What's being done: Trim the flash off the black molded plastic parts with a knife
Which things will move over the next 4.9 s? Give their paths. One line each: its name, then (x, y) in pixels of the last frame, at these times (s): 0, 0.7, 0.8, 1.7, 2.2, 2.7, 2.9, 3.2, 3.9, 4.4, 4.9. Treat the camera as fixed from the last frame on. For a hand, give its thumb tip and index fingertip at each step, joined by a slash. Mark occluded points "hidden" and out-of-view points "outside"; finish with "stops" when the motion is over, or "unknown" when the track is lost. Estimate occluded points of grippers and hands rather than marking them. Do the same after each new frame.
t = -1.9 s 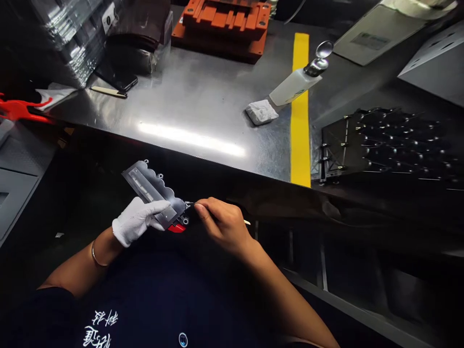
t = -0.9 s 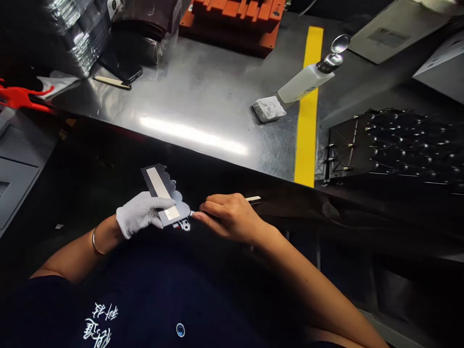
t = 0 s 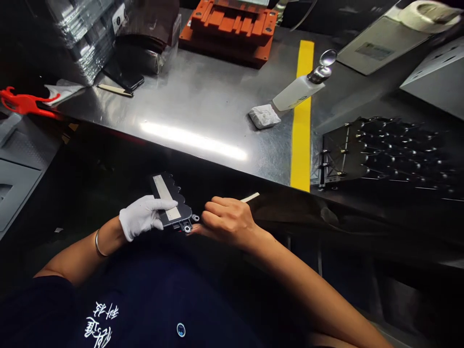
black molded plastic part: (173, 201) (172, 206) (176, 209) (178, 229) (178, 223) (181, 227) (179, 227) (178, 224) (179, 227) (176, 218) (176, 216)
slim trimming knife: (228, 207) (222, 215) (220, 220) (206, 216) (195, 211) (195, 213) (195, 218) (197, 214) (204, 226) (199, 215) (201, 214)
left hand: (177, 203)/(179, 209) (174, 200)/(181, 206) (173, 196)/(179, 209) (186, 215)/(183, 219) (181, 207)/(177, 211) (183, 210)/(178, 213) (184, 210)/(176, 215) (183, 205)/(174, 211) (184, 211)/(178, 215) (181, 196)/(172, 204) (183, 192)/(174, 202)
right hand: (186, 228)/(210, 222) (188, 236)/(182, 215) (189, 231)/(186, 208) (194, 214)/(189, 217) (196, 209)/(194, 223) (195, 213)/(197, 228) (195, 217)/(205, 235) (200, 215)/(196, 226) (204, 233)/(204, 241) (186, 226)/(202, 226) (191, 221)/(204, 226)

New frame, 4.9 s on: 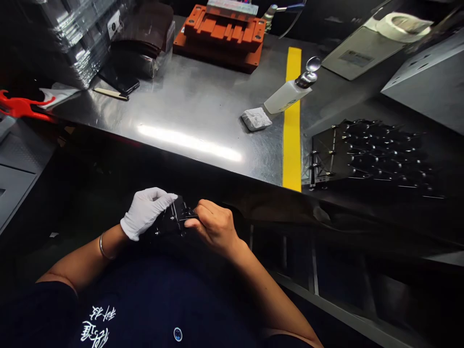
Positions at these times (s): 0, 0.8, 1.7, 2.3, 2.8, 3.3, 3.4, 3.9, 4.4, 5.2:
black molded plastic part: (171, 217) (165, 216) (175, 218) (170, 189) (202, 100) (169, 93) stops
black molded plastic part: (324, 157) (324, 157) (324, 157) (324, 157) (324, 157) (333, 150) (291, 142) (191, 175) (191, 176) (186, 177)
slim trimming knife: (196, 216) (213, 211) (196, 230) (209, 199) (236, 167) (362, 193) (330, 186) (269, 166) hidden hidden
folded white wiping cloth: (256, 119) (256, 119) (256, 119) (256, 119) (256, 119) (256, 119) (256, 119) (254, 116) (237, 127) (204, 148)
left hand: (178, 194)/(169, 204) (172, 183)/(165, 202) (177, 191)/(168, 202) (177, 155)/(178, 172) (195, 135)/(200, 117) (206, 139)/(201, 118) (229, 153)/(222, 138) (181, 157)/(203, 173) (178, 158)/(200, 174) (177, 155)/(201, 166)
right hand: (186, 222)/(199, 227) (194, 205)/(191, 209) (194, 228)/(199, 245) (202, 178)/(204, 176) (244, 142)/(240, 145) (344, 161)/(348, 165) (292, 169)/(310, 161) (249, 121)/(260, 111) unknown

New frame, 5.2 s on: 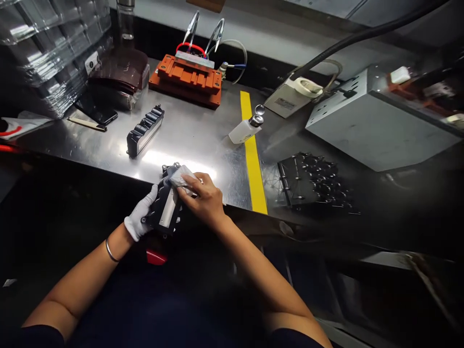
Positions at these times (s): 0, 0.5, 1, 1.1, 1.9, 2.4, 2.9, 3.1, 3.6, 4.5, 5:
black molded plastic part: (167, 203) (165, 199) (163, 198) (168, 192) (168, 202) stops
slim trimming knife: hidden hidden hidden (203, 157) (201, 184) (216, 183) (214, 186) (214, 188) (214, 197) (214, 202) (213, 204)
folded white wiping cloth: (181, 178) (176, 179) (167, 176) (195, 155) (225, 164) stops
left hand: (156, 184)/(179, 196) (157, 181)/(179, 191) (151, 179)/(178, 190) (150, 178)/(177, 193) (168, 203)/(160, 184) stops
right hand: (186, 180)/(188, 170) (174, 195)/(175, 181) (173, 184)/(173, 170) (191, 168)/(194, 158) (189, 176)/(191, 182) (189, 174)/(192, 179) (188, 174)/(192, 180) (190, 175)/(194, 181) (188, 191)/(193, 196) stops

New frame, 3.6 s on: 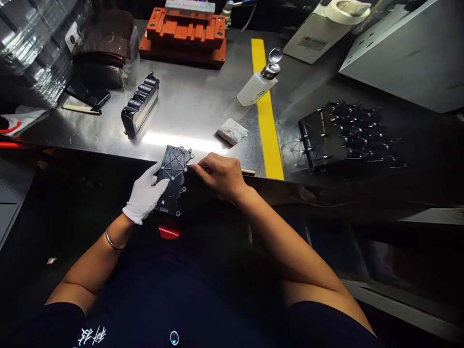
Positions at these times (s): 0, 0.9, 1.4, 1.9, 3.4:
black molded plastic part: (173, 179) (173, 179) (173, 179) (173, 178) (147, 207)
slim trimming knife: (221, 169) (221, 175) (220, 177) (219, 184) (178, 213)
left hand: (171, 180)/(162, 162) (170, 179)/(162, 161) (170, 179)/(162, 162) (170, 179)/(163, 162) (145, 204)/(147, 190)
right hand: (192, 166)/(199, 171) (193, 167)/(199, 173) (194, 168)/(199, 174) (195, 172)/(199, 179) (172, 216)/(166, 206)

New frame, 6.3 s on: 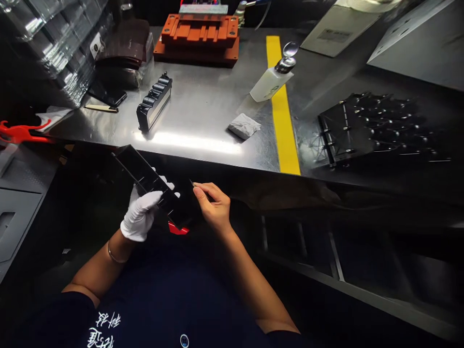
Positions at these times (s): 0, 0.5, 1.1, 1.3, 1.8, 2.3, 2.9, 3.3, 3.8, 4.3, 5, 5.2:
black molded plastic part: (154, 186) (159, 182) (161, 215) (157, 224) (161, 223) (166, 217) (177, 206) (177, 208) (174, 206) (178, 221) stops
slim trimming knife: (202, 191) (189, 217) (210, 191) (221, 190) (216, 189) (214, 198) (227, 203) (226, 208) (211, 204) (207, 210) (221, 210) (212, 215)
left hand: (162, 188)/(155, 174) (163, 178)/(160, 173) (166, 214)/(175, 204) (164, 220)/(178, 207) (165, 212)/(178, 220) (178, 218)/(178, 209) (175, 220)/(163, 191) (176, 227)/(167, 194) (172, 217)/(166, 197) (167, 226)/(175, 216) (172, 224)/(177, 208) (174, 221)/(181, 207)
right hand: (196, 192)/(191, 190) (184, 218)/(180, 217) (202, 192)/(198, 189) (204, 200)/(200, 196) (201, 183)/(194, 186) (194, 191)/(189, 194) (192, 214)/(212, 214) (192, 219)/(214, 219) (210, 202)/(206, 210) (203, 212)/(207, 222) (196, 243)/(212, 226) (194, 238)/(206, 219)

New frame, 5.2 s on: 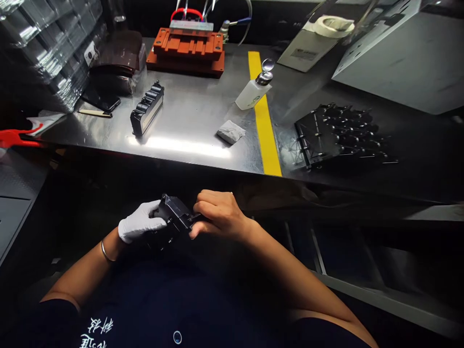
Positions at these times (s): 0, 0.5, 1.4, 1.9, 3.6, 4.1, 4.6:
black molded plastic part: (173, 218) (172, 212) (159, 202) (161, 213) (169, 204) (152, 197) (153, 202)
slim trimming knife: (203, 215) (192, 205) (188, 194) (192, 190) (219, 197) (197, 207) (188, 215)
left hand: (168, 222)/(174, 209) (167, 217)/(169, 198) (158, 201)/(167, 196) (158, 212)/(165, 207) (149, 202)/(160, 203) (154, 195)/(161, 185) (155, 214)/(162, 200)
right hand: (187, 236)/(198, 219) (181, 215)/(183, 211) (185, 197)/(178, 193) (188, 189)/(185, 193) (194, 204)/(192, 187) (182, 199)/(181, 205) (184, 214)/(184, 218)

